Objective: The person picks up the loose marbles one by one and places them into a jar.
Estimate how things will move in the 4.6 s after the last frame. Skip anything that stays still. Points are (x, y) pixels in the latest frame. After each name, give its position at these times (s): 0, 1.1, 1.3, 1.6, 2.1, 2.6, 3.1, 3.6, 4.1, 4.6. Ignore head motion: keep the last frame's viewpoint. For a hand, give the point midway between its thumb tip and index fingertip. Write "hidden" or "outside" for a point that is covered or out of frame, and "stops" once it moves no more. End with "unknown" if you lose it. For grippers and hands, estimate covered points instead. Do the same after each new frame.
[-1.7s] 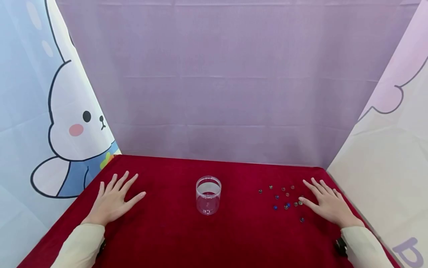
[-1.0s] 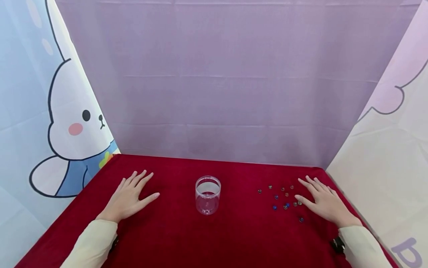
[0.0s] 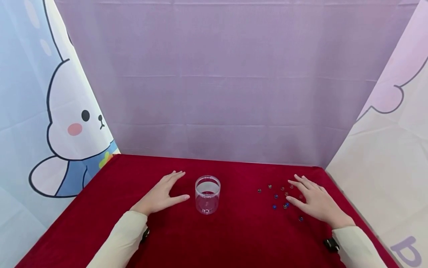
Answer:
blue glass marble: (274, 207) (274, 207) (274, 207) (274, 207) (275, 206) (274, 207) (271, 204) (264, 197) (255, 192) (242, 187)
left hand: (185, 185) (204, 188) (206, 187) (208, 187) (209, 189) stops
right hand: (288, 192) (277, 205) (276, 206) (274, 208) (273, 208) (272, 209) (270, 205) (262, 199) (253, 194) (241, 189)

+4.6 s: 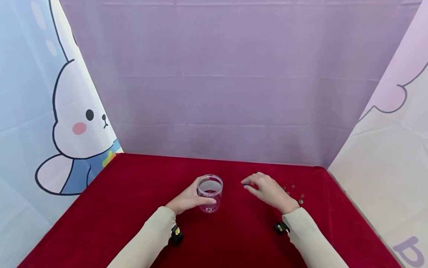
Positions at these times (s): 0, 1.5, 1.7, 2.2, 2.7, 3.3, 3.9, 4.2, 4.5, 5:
blue glass marble: (244, 185) (217, 179) hidden hidden hidden hidden hidden hidden hidden hidden
right hand: (243, 188) (216, 182) (215, 182) (217, 182) (224, 183) (238, 186) (258, 190) (269, 191) (279, 197) (293, 203)

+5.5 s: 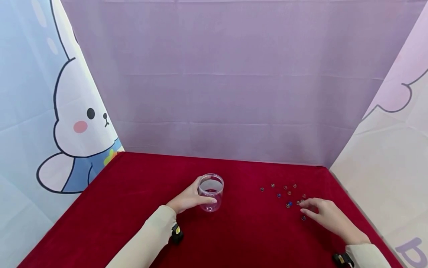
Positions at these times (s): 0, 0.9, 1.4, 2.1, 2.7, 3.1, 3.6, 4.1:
dark blue glass marble: (304, 218) (304, 217) (303, 215) (292, 206) (281, 198) (274, 194) (262, 187) (250, 183)
right hand: (300, 211) (302, 221) (301, 219) (291, 208) (281, 201) (273, 196) (260, 190) (248, 186)

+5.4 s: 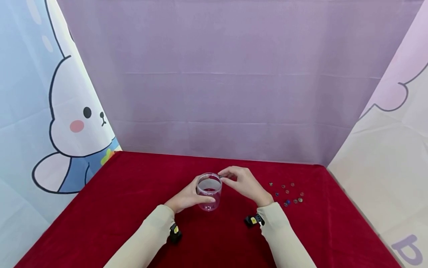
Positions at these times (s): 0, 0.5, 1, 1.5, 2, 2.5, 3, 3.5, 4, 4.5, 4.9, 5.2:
right hand: (219, 179) (215, 180) (215, 180) (217, 181) (222, 183) (228, 184) (240, 186) (252, 189) (264, 191) (272, 191) (279, 195) (282, 198)

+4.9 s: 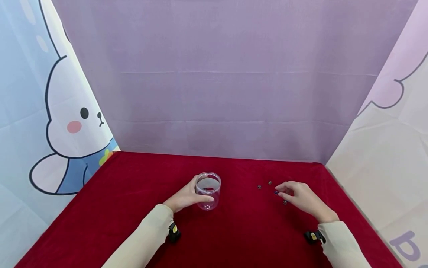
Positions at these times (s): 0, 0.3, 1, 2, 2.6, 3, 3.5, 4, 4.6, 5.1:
dark green glass marble: (285, 203) (285, 203) (285, 203) (284, 200) (281, 197) (277, 195) (271, 190) (265, 189) (252, 184) (243, 182)
right hand: (278, 194) (280, 197) (282, 203) (281, 202) (279, 200) (276, 197) (270, 194) (263, 191) (250, 188) (241, 185)

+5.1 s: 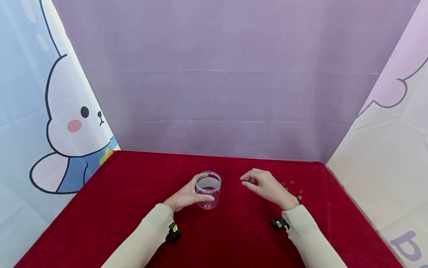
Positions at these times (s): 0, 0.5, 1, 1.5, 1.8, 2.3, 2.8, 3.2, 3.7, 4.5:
dark green glass marble: (243, 181) (233, 178) (225, 177) (216, 179) (215, 180) hidden hidden hidden hidden hidden
right hand: (241, 184) (230, 181) (223, 181) (214, 182) (213, 183) (214, 183) (217, 183) (224, 185) (233, 187) (256, 186)

